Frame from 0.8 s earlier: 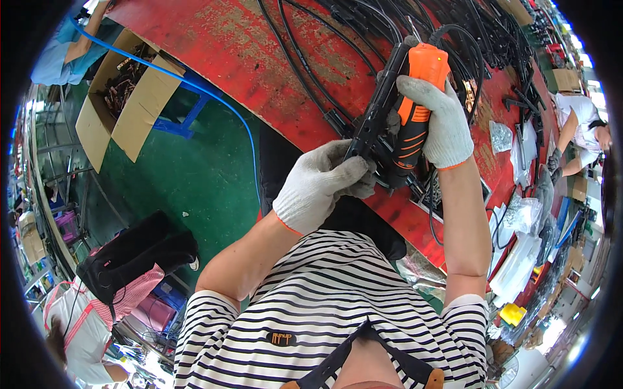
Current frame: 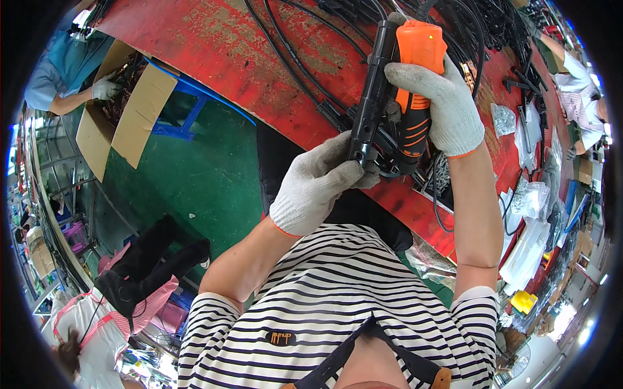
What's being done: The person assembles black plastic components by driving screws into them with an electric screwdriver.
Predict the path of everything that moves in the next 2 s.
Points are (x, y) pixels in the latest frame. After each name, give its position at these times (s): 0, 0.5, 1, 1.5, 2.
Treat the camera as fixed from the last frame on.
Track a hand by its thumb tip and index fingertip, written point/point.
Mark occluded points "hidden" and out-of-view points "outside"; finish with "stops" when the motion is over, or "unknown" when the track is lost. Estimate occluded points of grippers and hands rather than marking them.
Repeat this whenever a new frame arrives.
orange and black electric screwdriver: (416, 92) (415, 95) (417, 99) (417, 117) (521, 144)
long black plastic component with cable: (373, 93) (374, 94) (372, 93) (369, 80) (371, 81)
left hand: (361, 161)/(367, 141) (364, 167)/(361, 144) (362, 170)/(362, 151) (348, 146)/(362, 143) (353, 144)/(357, 140)
right hand: (392, 73)/(394, 53) (395, 72)/(391, 55) (397, 77)/(396, 58) (395, 104)/(391, 83) (539, 131)/(520, 98)

